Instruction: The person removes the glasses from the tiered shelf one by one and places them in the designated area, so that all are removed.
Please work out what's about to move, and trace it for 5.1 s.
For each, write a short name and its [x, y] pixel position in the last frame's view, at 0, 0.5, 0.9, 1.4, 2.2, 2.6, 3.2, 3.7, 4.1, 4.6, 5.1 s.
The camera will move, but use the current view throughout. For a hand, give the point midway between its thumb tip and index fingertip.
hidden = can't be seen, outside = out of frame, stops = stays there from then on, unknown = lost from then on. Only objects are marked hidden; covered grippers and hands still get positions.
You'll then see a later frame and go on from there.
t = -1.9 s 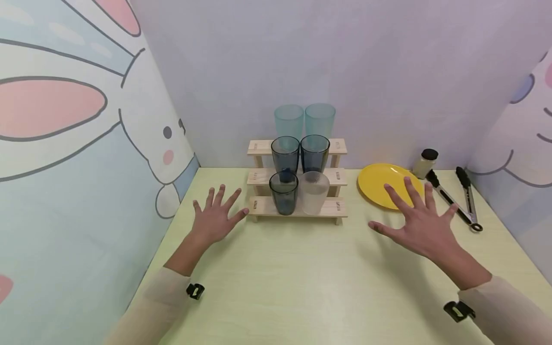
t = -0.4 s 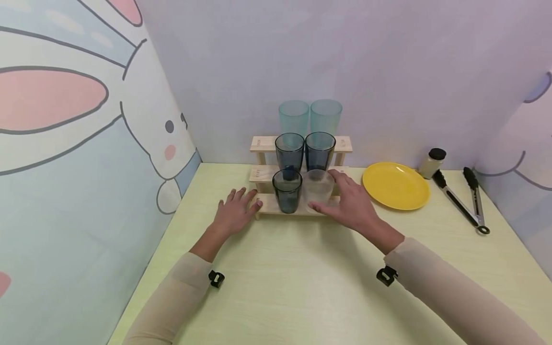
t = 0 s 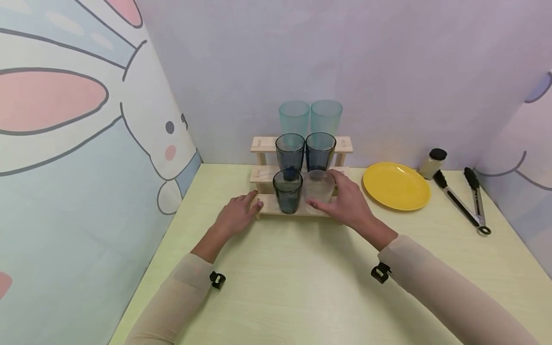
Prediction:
frosted clear glass: [318, 191] [319, 191] [328, 192] [357, 195] [387, 207] [389, 209] [390, 210] [389, 210] stops
right hand: [320, 186] [319, 188] [329, 189] [359, 191] [389, 203] [392, 205] [393, 206] [392, 207] [392, 208] [395, 194] [378, 181]

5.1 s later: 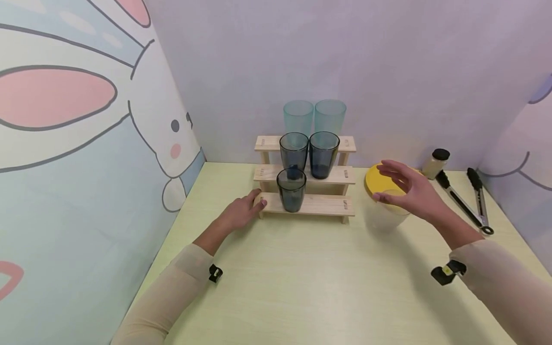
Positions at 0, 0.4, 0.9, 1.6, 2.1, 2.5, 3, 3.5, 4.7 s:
dark gray glass: [292, 191] [292, 191] [292, 191] [292, 191] [292, 190] [292, 190] [293, 192] [305, 191] [357, 179]
right hand: [381, 180] [356, 180] [331, 185] [300, 188] [290, 186] [287, 184] [286, 188] [298, 188] [353, 174]

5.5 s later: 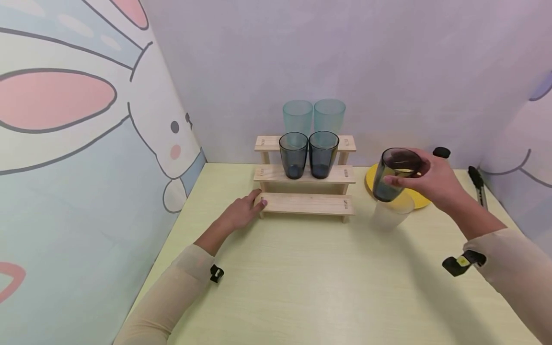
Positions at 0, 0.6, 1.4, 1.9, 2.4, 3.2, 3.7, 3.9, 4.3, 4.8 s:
dark gray glass: [396, 174] [432, 175] [444, 186] [434, 202] [431, 209] [429, 209] [423, 209] stops
right hand: [394, 169] [428, 169] [441, 183] [434, 201] [429, 205] [429, 207] [430, 190] [429, 178] [407, 158] [365, 149]

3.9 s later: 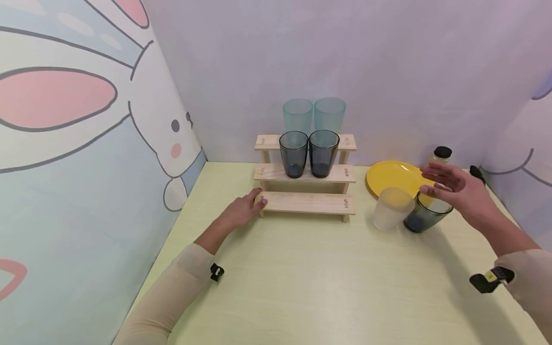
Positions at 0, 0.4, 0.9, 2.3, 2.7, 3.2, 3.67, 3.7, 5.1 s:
dark blue glass: [323, 153] [323, 153] [323, 153] [323, 153] [324, 154] [330, 155] [341, 156] [342, 156] [420, 169]
right hand: [430, 177] [407, 157] [365, 148] [321, 145] [321, 143] [326, 146] [340, 147] [341, 147] [425, 161]

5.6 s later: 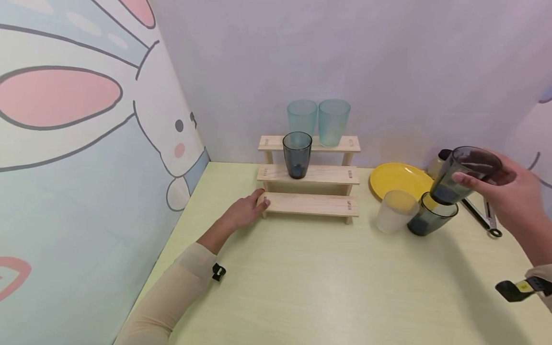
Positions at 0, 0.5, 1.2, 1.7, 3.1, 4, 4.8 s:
dark blue glass: [462, 174] [495, 183] [476, 207] [468, 215] stops
right hand: [469, 166] [502, 174] [476, 203] [469, 211] [444, 165] [336, 157] [299, 148]

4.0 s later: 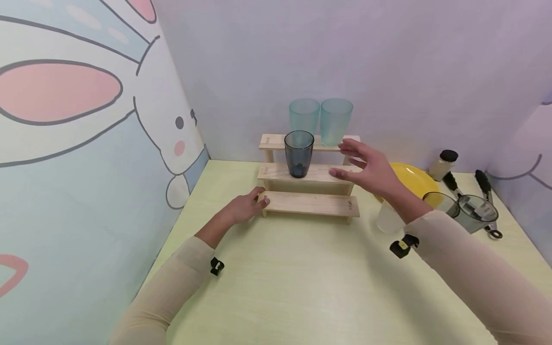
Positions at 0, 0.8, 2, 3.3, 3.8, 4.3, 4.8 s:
dark blue glass: [298, 153] [299, 154] [299, 154] [326, 170] [344, 191] [365, 212] [383, 229]
right hand: [338, 156] [301, 147] [294, 143] [323, 163] [344, 186] [365, 211] [383, 228]

